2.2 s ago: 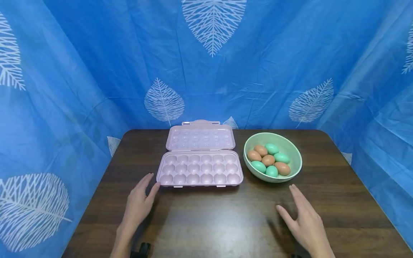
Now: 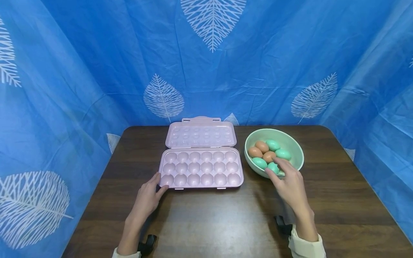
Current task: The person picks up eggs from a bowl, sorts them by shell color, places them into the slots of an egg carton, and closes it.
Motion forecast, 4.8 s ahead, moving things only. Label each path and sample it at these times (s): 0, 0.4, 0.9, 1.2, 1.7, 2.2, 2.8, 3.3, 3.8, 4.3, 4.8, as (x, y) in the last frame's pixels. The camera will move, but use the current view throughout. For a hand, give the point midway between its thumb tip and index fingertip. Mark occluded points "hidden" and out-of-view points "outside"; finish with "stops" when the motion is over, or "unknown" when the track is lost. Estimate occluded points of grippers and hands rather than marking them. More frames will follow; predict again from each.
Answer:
right hand: (271, 164) (271, 159) (272, 153) (269, 150) (264, 142) (256, 147) stops

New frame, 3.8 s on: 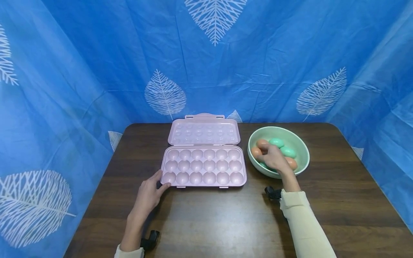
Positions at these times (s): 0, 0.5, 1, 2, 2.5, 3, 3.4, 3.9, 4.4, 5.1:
brown egg: (257, 153) (257, 153) (257, 148) (259, 145) (259, 144) (258, 143) (257, 143) (252, 141) (242, 143) (227, 145)
right hand: (260, 149) (259, 150) (259, 148) (261, 144) (262, 142) (260, 142) (259, 141) (255, 140) (245, 143) (230, 144)

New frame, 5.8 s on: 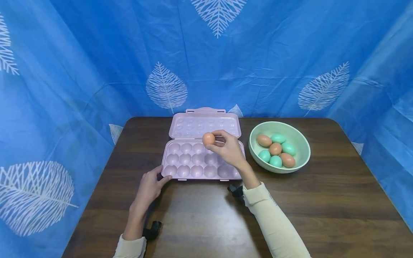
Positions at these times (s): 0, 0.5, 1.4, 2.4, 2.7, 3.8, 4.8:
brown egg: (208, 140) (198, 141) (185, 145) (179, 148) (178, 146) (176, 145) (174, 147)
right hand: (210, 141) (199, 142) (186, 146) (181, 148) (179, 147) (175, 146) (175, 146)

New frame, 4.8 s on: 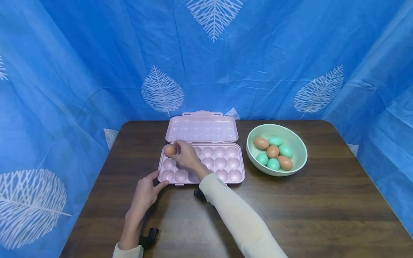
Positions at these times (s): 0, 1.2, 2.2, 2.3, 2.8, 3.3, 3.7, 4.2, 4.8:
right hand: (172, 150) (187, 141) (201, 138) (202, 138) (207, 137) (218, 136) (229, 136) (246, 132) (264, 132)

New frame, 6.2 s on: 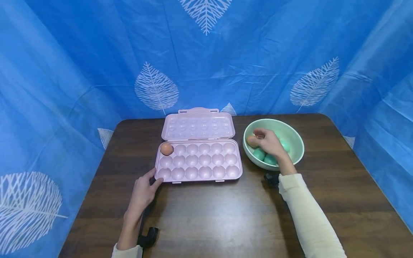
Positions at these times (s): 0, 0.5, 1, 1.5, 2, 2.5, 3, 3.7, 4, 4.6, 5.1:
brown egg: (253, 141) (252, 144) (252, 142) (254, 140) (258, 134) (256, 128) (248, 127) (234, 128) (231, 128) (223, 131) (219, 133)
right hand: (254, 135) (253, 140) (252, 139) (255, 136) (260, 129) (258, 125) (251, 124) (236, 125) (232, 126) (224, 128) (220, 131)

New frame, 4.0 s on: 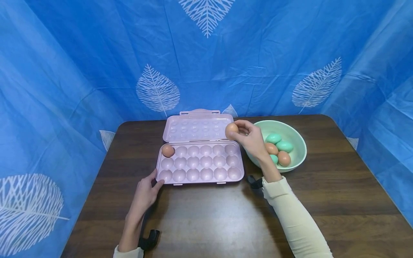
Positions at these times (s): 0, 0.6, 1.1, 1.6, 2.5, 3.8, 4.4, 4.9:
brown egg: (232, 131) (224, 133) (220, 136) (219, 138) (212, 137) (190, 142) (183, 142) (180, 148)
right hand: (233, 128) (226, 130) (221, 133) (220, 135) (213, 134) (191, 139) (183, 139) (181, 146)

